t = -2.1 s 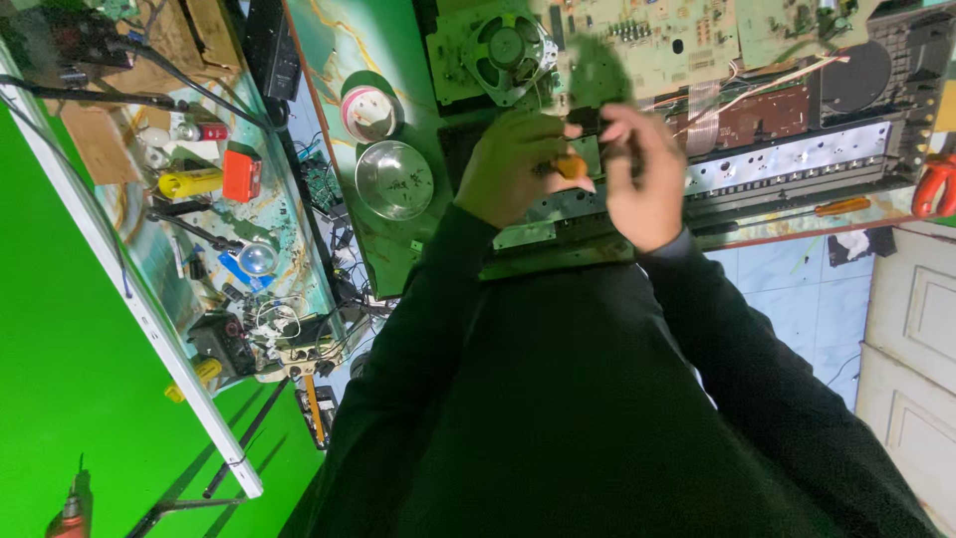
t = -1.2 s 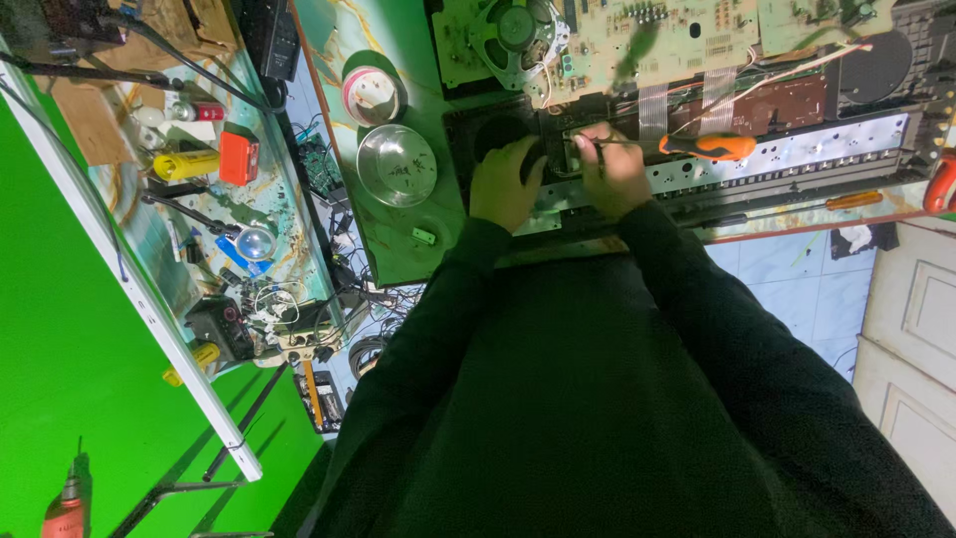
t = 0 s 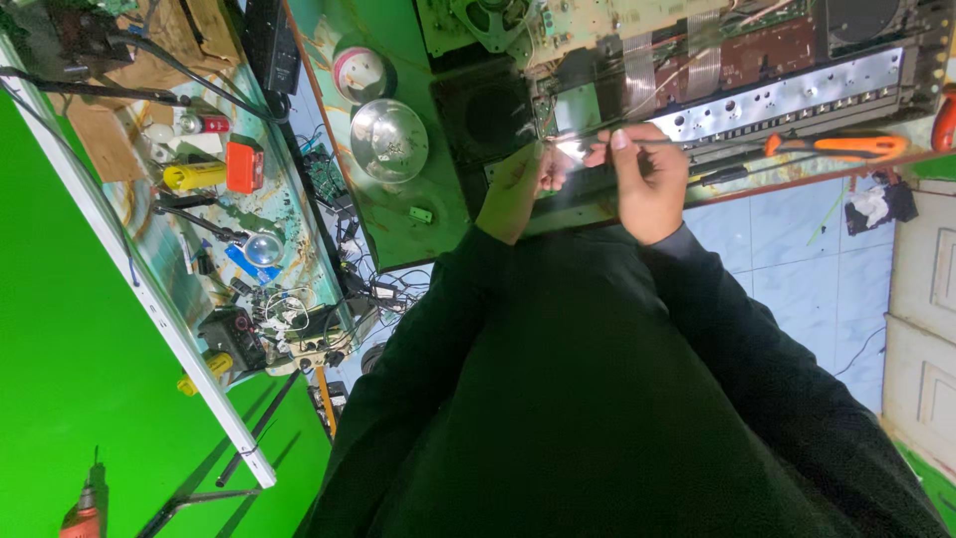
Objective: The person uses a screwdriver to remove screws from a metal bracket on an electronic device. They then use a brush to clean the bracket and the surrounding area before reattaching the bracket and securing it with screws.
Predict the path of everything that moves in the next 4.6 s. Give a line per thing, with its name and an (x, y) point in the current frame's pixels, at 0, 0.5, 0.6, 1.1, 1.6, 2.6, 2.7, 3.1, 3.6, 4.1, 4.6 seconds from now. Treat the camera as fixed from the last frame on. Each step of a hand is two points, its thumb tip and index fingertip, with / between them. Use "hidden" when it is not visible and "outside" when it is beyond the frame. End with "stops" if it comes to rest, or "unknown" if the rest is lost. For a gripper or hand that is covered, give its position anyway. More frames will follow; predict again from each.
long screwdriver with orange and black handle: (762, 145) (703, 207) (710, 203) (724, 189) (714, 221) (580, 132) (573, 119) (575, 119) (598, 115) (749, 252) (689, 197)
left hand: (543, 149)/(560, 173) (581, 205)/(592, 214) (591, 215)/(599, 228) (637, 307)/(633, 281) (621, 321)/(603, 326) (570, 244)/(561, 254) (562, 236)/(557, 241) (565, 229)/(558, 234) (566, 229)/(562, 235) (603, 279)/(607, 277) (552, 242)/(557, 235)
right hand: (618, 136)/(606, 139) (608, 218)/(599, 208) (613, 229)/(606, 218) (632, 286)/(633, 274) (640, 278)/(636, 275) (640, 240)/(635, 229) (630, 227)/(624, 217) (608, 222)/(603, 215) (624, 233)/(619, 225) (641, 268)/(627, 271) (678, 208)/(649, 211)

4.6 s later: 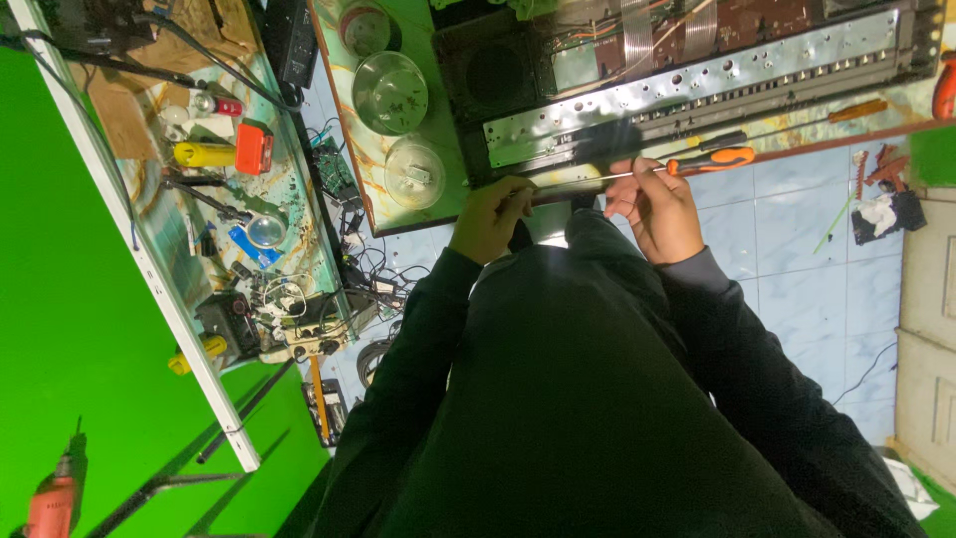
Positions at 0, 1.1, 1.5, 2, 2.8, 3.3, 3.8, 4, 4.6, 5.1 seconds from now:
long screwdriver with orange and black handle: (665, 169) (684, 119) (684, 132) stops
small narrow wired circuit board: (541, 75) (541, 75) (538, 76) (535, 77) (533, 78) (540, 67) (538, 63) (539, 66) (546, 54) (568, 28)
left hand: (525, 194)/(531, 189) (560, 134)/(554, 124) (545, 87)/(532, 67) (533, 86)/(532, 73) (530, 84)/(526, 74) (536, 73)/(528, 49) (536, 72)/(527, 60) (539, 62)/(528, 65) (544, 35)/(527, 58) (539, 25)/(537, 23)
right hand: (645, 162)/(619, 168) (650, 108)/(657, 110) (579, 103)/(569, 80) (549, 98)/(551, 84) (541, 102)/(552, 81) (537, 100)/(552, 73) (540, 92)/(556, 66) (541, 94)/(556, 68) (546, 92)/(560, 72) (601, 49)/(592, 68)

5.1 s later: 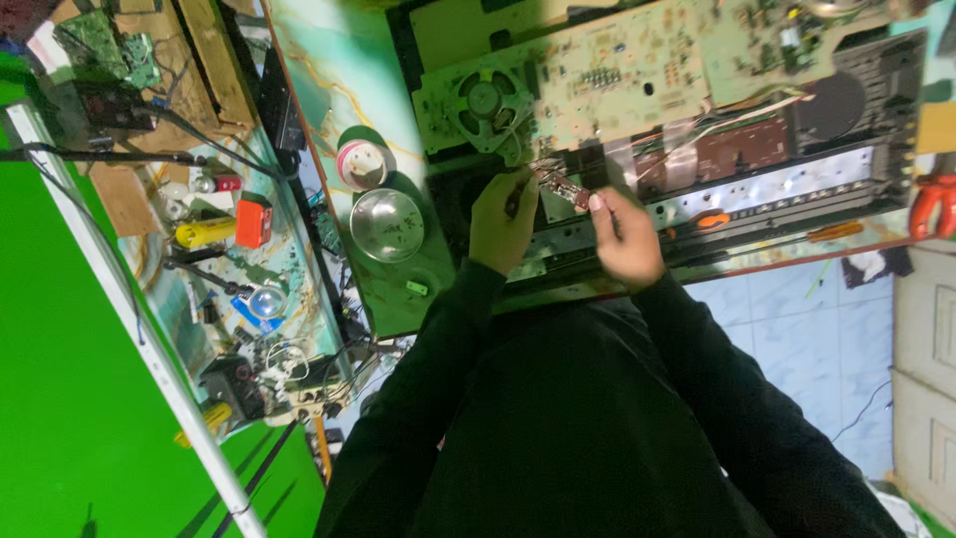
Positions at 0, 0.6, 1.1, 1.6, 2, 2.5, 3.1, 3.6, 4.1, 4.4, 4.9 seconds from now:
small narrow wired circuit board: (563, 187) (561, 184) (556, 196) (556, 193) (553, 194) (552, 200) (543, 204) (538, 207) (536, 173) stops
left hand: (534, 181)/(532, 173) (535, 213)/(535, 192) (527, 221)/(528, 191) (530, 211)/(528, 195) (529, 209)/(528, 194) (534, 212)/(534, 199) (530, 208)/(535, 188) (531, 211)/(528, 181) (517, 235)/(516, 232) (599, 321)/(601, 313) outside
right hand: (595, 203)/(587, 210) (586, 184)/(576, 191) (578, 207)/(580, 198) (555, 215)/(576, 198) (552, 215)/(574, 200) (555, 227)/(565, 217) (564, 233)/(579, 236) (559, 242)/(570, 239) (595, 259)/(596, 255) (673, 342)/(668, 333) outside

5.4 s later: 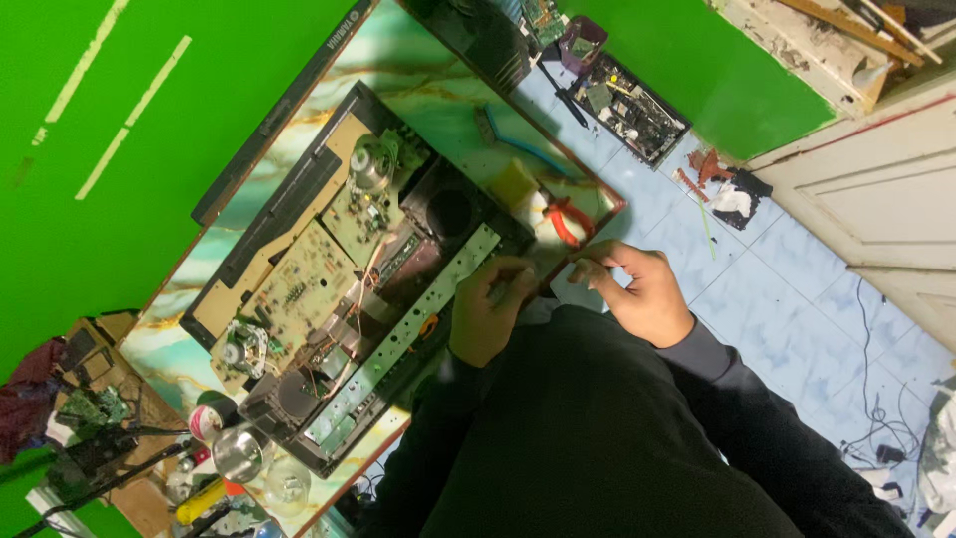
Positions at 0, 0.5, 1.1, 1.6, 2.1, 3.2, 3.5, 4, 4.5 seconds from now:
blue cleaning brush: (515, 145) (515, 145) (515, 145) (466, 156) (466, 321) outside outside (307, 487) (290, 493)
small narrow wired circuit board: (321, 374) (321, 374) (321, 374) (321, 374) (321, 374) (321, 374) (321, 374) (321, 374) (294, 465)
left hand: (522, 270)/(523, 274) (493, 169)/(474, 127) (484, 145)/(476, 139) (490, 150)/(473, 132) (440, 376)/(400, 390) outside outside (249, 490)/(247, 478) (239, 473)/(253, 455)
right hand: (591, 266)/(585, 267) (530, 142)/(513, 97) (499, 170)/(496, 160) (512, 158)/(516, 150) (488, 320)/(497, 305) outside outside outside/(246, 513) outside/(233, 506)

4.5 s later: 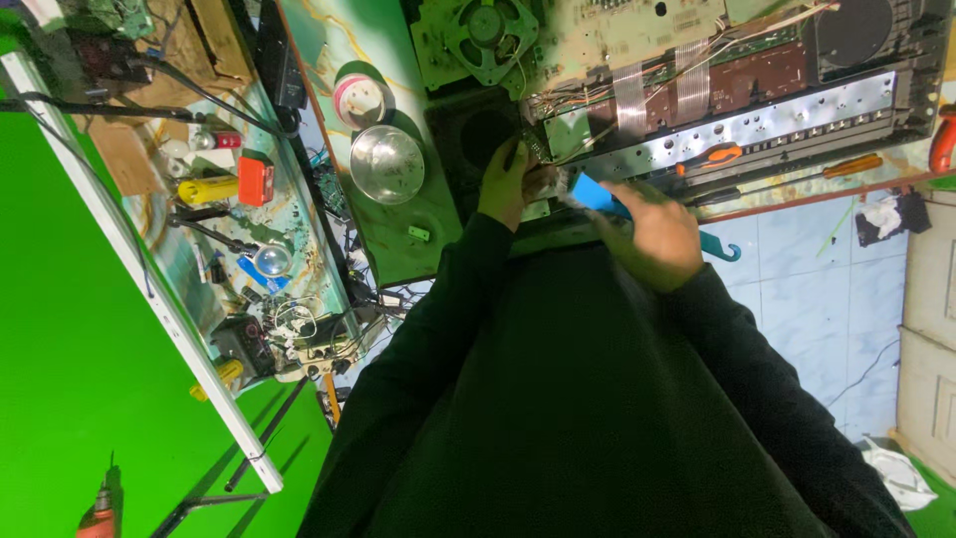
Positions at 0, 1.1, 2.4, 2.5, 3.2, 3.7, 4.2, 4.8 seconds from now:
blue cleaning brush: (642, 218) (557, 175) (565, 168) (578, 155) (570, 160) (564, 158) (554, 179) (562, 167)
small narrow wired circuit board: (544, 182) (542, 163) (540, 156) (543, 155) (540, 158) (537, 160) stops
left hand: (521, 146)/(524, 136) (526, 168)/(534, 147) (519, 158)/(535, 144) (519, 157)/(534, 144) (515, 161)/(531, 146) stops
right hand: (594, 217)/(604, 186) (565, 181)/(557, 142) (582, 177)/(573, 136) (595, 159)/(590, 120) (582, 161)/(573, 129) (574, 154)/(574, 124) (557, 169)/(559, 139) (572, 153)/(574, 129)

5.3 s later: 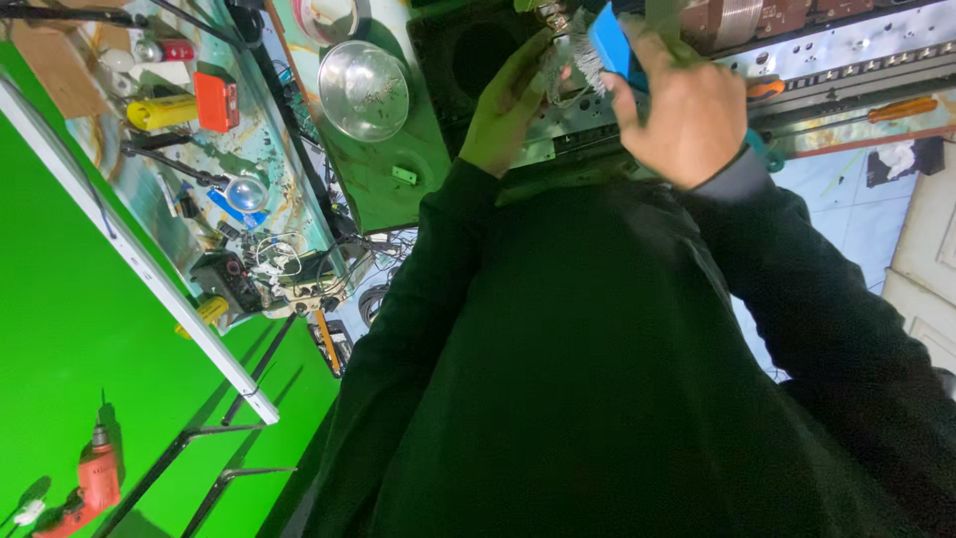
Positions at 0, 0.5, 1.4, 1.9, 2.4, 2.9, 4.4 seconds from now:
blue cleaning brush: (672, 93) (619, 113) (662, 87) (692, 113) (678, 130) (695, 101) (704, 83)
small narrow wired circuit board: (551, 72) (549, 73) (577, 98) (569, 90) (564, 98) (567, 93) (567, 80)
left hand: (541, 78)/(546, 38) (547, 94)/(547, 51) (558, 102)/(582, 91) (552, 99)/(570, 70) (552, 108)/(566, 74) (548, 112)/(563, 76) (544, 102)/(563, 66)
right hand: (624, 83)/(634, 28) (604, 72)/(576, 69) (621, 86)/(618, 53) (618, 117)/(614, 67) (613, 116)/(601, 69) (628, 101)/(626, 49) (630, 89)/(627, 37)

